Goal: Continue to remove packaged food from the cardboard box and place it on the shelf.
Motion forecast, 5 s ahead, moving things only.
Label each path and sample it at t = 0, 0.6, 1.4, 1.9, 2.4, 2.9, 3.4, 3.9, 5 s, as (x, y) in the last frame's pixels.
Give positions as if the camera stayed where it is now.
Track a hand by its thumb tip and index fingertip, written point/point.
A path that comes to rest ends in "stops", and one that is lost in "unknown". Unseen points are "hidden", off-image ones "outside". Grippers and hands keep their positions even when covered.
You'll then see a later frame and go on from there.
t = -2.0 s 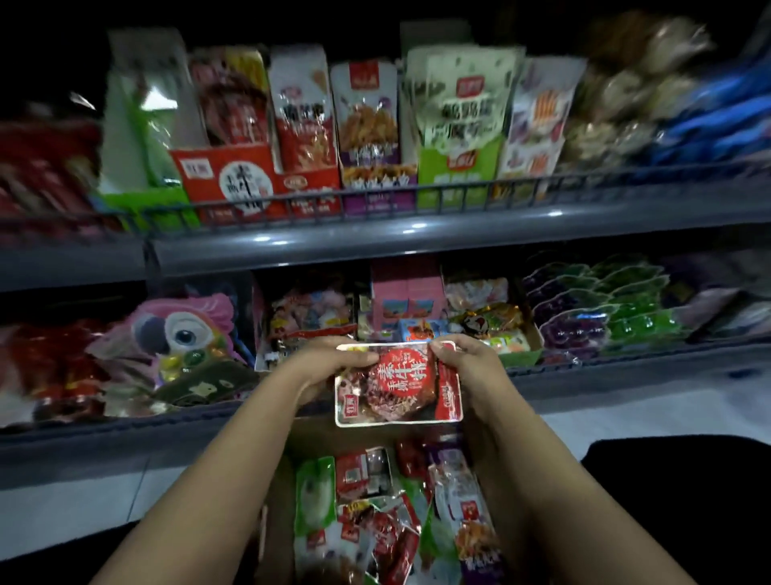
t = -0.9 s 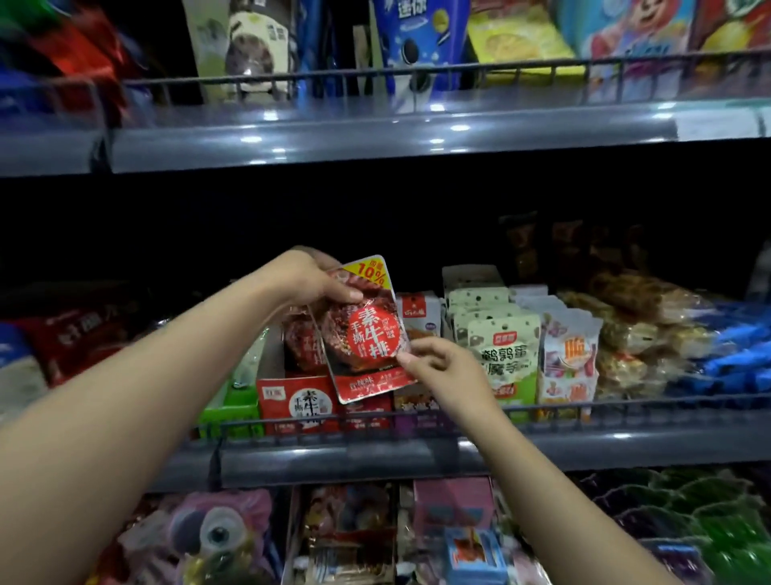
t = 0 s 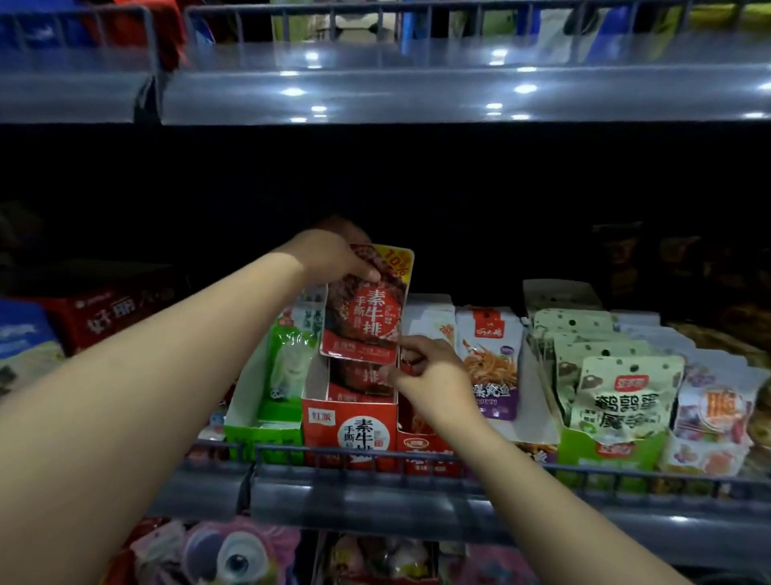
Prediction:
red vegetarian steak packet: (366, 304) (364, 351) (360, 341) stops
red vegetarian steak packet: outside outside outside outside outside outside outside outside (455, 583)
left hand: (383, 275)/(374, 254) (371, 330)/(363, 300) (445, 529)/(445, 506) outside outside outside outside outside (435, 515)/(421, 516)
right hand: (380, 362)/(392, 337) (383, 369)/(398, 335) (488, 562)/(491, 523) outside outside outside outside outside (483, 548)/(491, 530)

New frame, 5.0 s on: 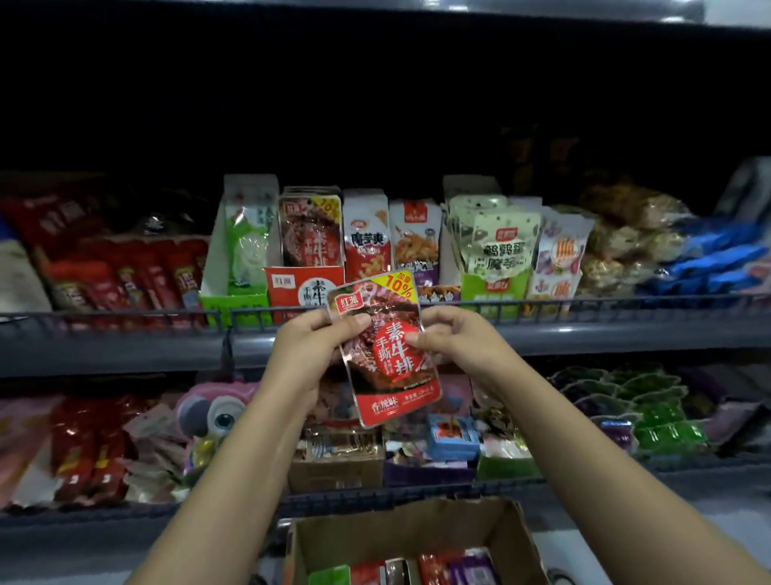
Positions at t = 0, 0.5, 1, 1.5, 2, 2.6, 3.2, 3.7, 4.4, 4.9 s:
red vegetarian steak packet: (384, 347) (366, 243) (309, 187) (297, 209) (305, 238) stops
green bamboo shoot packet: (329, 578) (329, 578) (329, 578) (329, 578) (329, 578) (329, 578) (329, 578) (329, 578) outside outside
left hand: (371, 317)/(362, 321) (321, 253)/(318, 242) (306, 284)/(307, 260) (304, 293)/(305, 258) (303, 292)/(308, 262) (320, 304)/(318, 263) (360, 488)/(366, 474) outside outside outside
right hand: (404, 336)/(410, 328) (373, 210)/(378, 201) (317, 156)/(326, 155) (294, 181)/(300, 176) (310, 224)/(312, 205) (330, 228)/(334, 208) (391, 490)/(389, 476) outside outside outside

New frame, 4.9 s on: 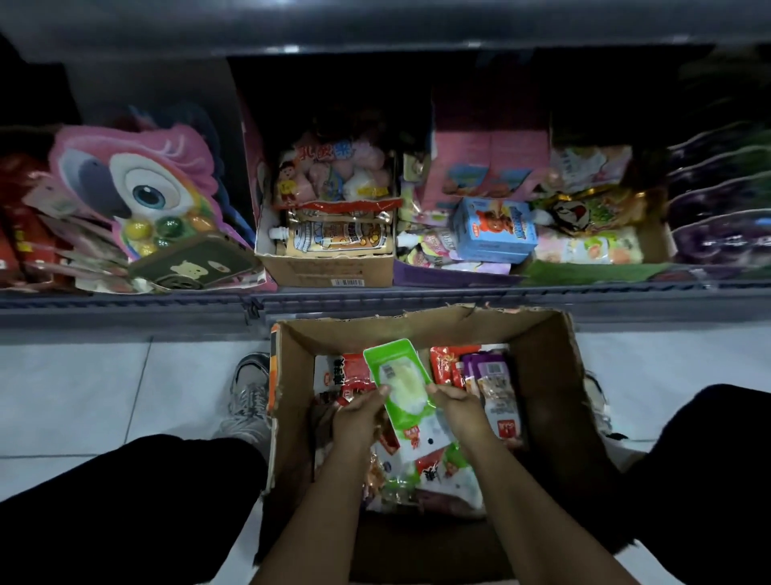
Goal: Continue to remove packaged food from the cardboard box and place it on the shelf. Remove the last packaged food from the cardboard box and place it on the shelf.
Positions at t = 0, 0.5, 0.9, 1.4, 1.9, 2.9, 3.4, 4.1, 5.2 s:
green bamboo shoot packet: (406, 396) (441, 368) (464, 341) (497, 155) outside outside outside outside outside
left hand: (394, 388)/(388, 392) (437, 402)/(426, 352) (477, 384)/(470, 306) outside unknown
right hand: (430, 386)/(429, 387) (465, 403)/(450, 379) (513, 351)/(526, 282) outside/(603, 48) outside unknown

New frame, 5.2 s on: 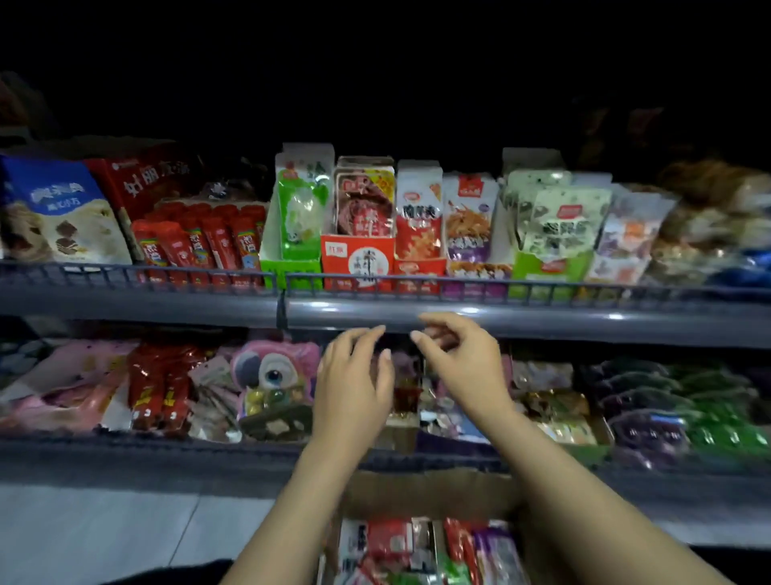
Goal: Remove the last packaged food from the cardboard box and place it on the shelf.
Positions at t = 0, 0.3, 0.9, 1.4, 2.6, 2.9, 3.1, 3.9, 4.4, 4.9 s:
red and white konjac snack packet: hidden outside outside outside (466, 474) (481, 434) (475, 386) (434, 249) (418, 190) (418, 215)
left hand: (386, 348)/(382, 325) (437, 449)/(434, 427) (440, 551)/(439, 543) outside/(432, 579) (468, 440)/(472, 460) (467, 446)/(476, 412) (466, 402)/(461, 348) (420, 266)/(409, 233) (407, 290)/(417, 255) (407, 292)/(418, 258)
right hand: (413, 334)/(415, 319) (471, 453)/(472, 440) (478, 584)/(477, 573) outside (487, 473)/(480, 472) (494, 437)/(487, 421) (485, 394)/(486, 375) (446, 219)/(446, 202) (419, 162)/(426, 150) (422, 203)/(428, 174)

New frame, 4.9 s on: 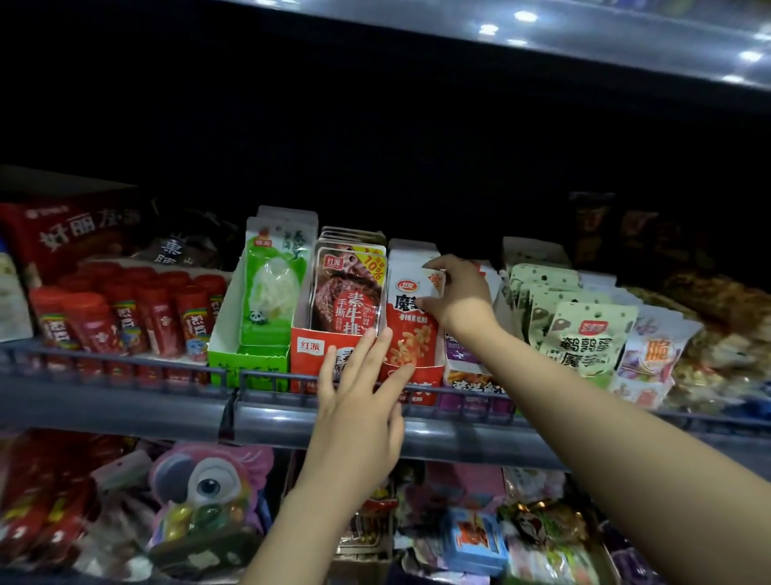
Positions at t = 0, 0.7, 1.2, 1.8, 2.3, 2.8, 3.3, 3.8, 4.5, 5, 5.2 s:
green bamboo shoot packet: outside outside outside outside outside outside outside outside (339, 491) (300, 259) (274, 237)
left hand: (397, 410)/(413, 368) (419, 437)/(426, 396) outside outside outside outside outside outside/(411, 563) (309, 390)/(320, 391) (259, 353)/(248, 311) (261, 354)/(235, 304)
right hand: (417, 295)/(427, 262) (450, 380)/(455, 351) outside outside outside outside outside outside/(441, 554) (343, 439)/(342, 432) (307, 211)/(319, 216) (286, 192)/(293, 200)

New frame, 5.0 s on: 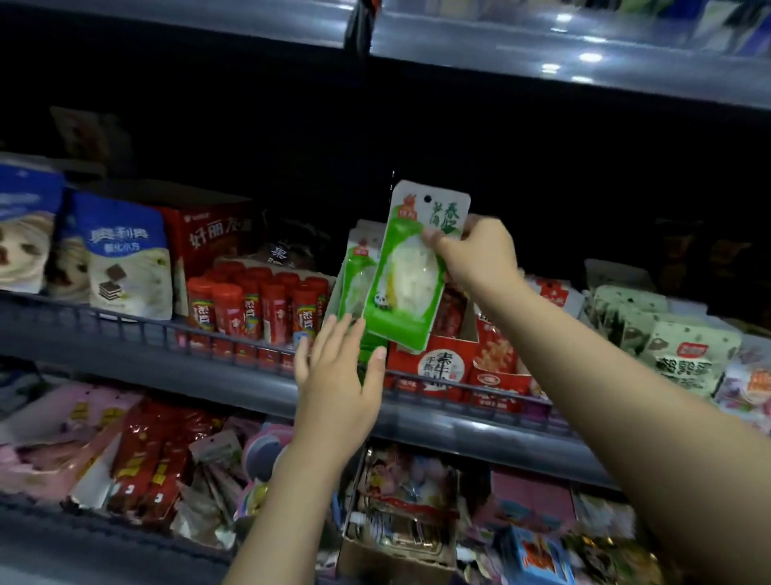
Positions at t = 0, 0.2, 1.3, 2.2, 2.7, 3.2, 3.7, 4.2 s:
green bamboo shoot packet: (414, 267) (388, 247) (368, 296) (381, 299) stops
left hand: (380, 345)/(362, 309) (374, 347)/(351, 302) (371, 372)/(364, 322) outside outside outside outside outside
right hand: (423, 226)/(429, 231) (397, 209)/(403, 216) (393, 271)/(395, 235) outside/(542, 564) outside outside outside outside

